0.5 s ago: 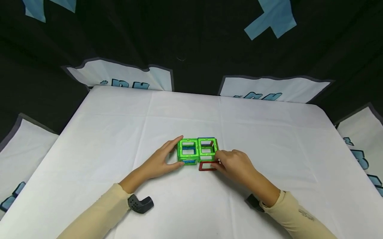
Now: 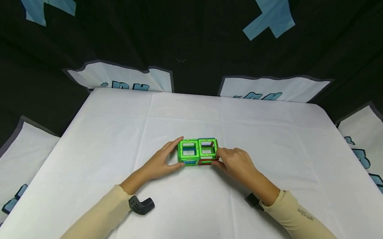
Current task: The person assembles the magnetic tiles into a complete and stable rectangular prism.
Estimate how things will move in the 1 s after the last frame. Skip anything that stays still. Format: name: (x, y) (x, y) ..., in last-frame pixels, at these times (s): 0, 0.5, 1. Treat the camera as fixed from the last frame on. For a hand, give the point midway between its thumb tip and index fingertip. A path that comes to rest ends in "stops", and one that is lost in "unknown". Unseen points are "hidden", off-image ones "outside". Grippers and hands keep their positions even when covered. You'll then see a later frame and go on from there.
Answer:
right hand: (211, 160) (212, 154) (208, 147)

